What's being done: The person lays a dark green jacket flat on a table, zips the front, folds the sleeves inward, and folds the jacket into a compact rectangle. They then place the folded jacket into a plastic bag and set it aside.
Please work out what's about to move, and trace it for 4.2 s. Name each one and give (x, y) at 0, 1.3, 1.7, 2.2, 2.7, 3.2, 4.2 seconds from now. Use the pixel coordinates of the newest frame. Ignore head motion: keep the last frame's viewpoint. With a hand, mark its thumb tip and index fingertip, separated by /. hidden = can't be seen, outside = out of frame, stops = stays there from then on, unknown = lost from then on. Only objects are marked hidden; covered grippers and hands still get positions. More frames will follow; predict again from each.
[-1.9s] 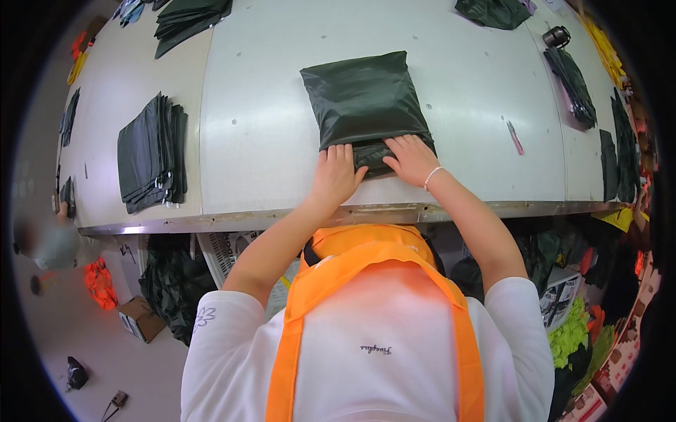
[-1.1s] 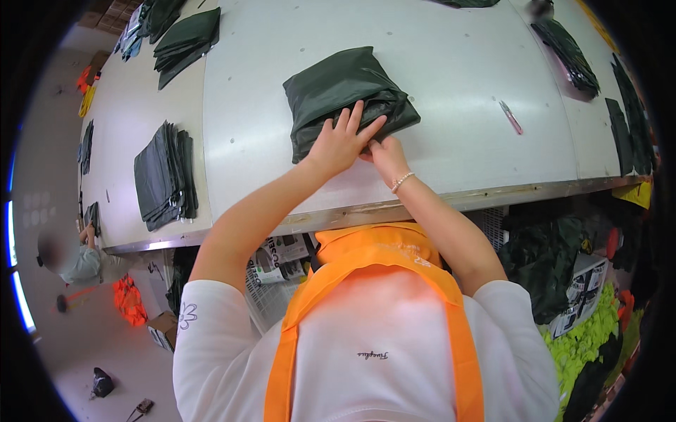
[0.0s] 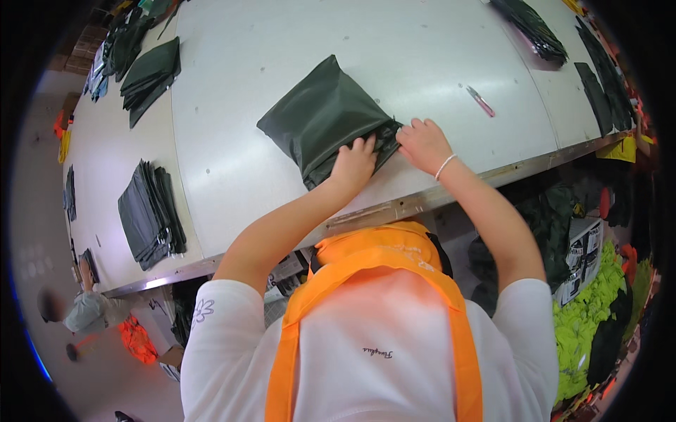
dark green packaged jacket with printed label: (328, 121) (375, 122) (375, 129) (358, 155) (354, 159) (356, 168) (374, 136)
left hand: (364, 163)/(372, 153) (399, 179)/(418, 157) (412, 168)/(422, 132) (411, 183)/(394, 137) (391, 139)/(386, 114) (376, 126)/(371, 113) (396, 83)/(389, 83)
right hand: (404, 145)/(405, 143) (403, 187)/(403, 185) (414, 187)/(413, 183) (425, 170)/(429, 146) (407, 134)/(406, 127) (385, 118)/(384, 119) (425, 197)/(419, 195)

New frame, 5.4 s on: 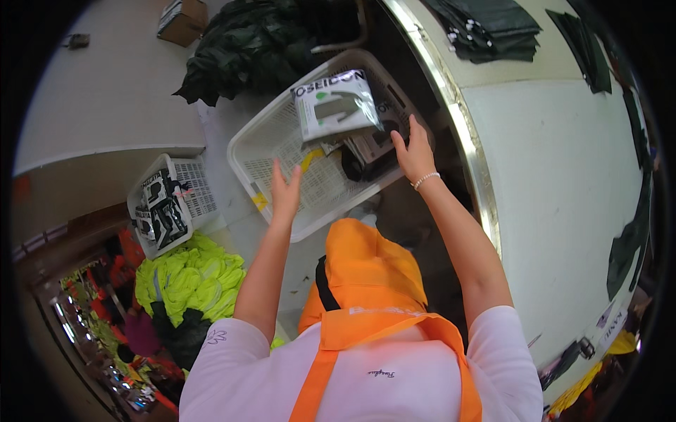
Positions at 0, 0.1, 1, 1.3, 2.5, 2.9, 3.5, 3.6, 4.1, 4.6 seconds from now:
dark green jacket with mesh lining: hidden hidden (404, 373) (404, 373) (368, 318) (442, 367) (427, 394) (442, 394) (473, 341) (418, 396)
left hand: (297, 168)/(277, 161) (313, 194)/(298, 183) (496, 355)/(513, 356) (489, 358)/(503, 364) (396, 398)/(398, 396) (430, 320)/(427, 312) (482, 407)/(489, 405) outside outside (474, 406)/(482, 393)
right hand: (394, 134)/(413, 116) (398, 168)/(412, 154) (417, 363)/(415, 362) (401, 377)/(403, 384) (390, 403)/(390, 394) outside outside outside outside outside

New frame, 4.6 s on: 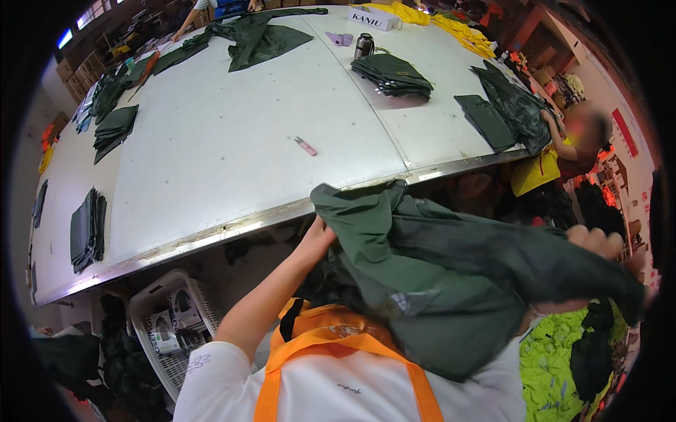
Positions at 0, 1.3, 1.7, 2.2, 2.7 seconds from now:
dark green jacket with mesh lining: (444, 274) (355, 312) (234, 155) (244, 162) (241, 206)
left hand: (346, 226)/(347, 213) (132, 308)/(117, 308) unknown
right hand: (631, 265)/(601, 276) (634, 177)/(634, 176) outside/(483, 14) (284, 50)/(296, 59) (269, 90)/(261, 93)

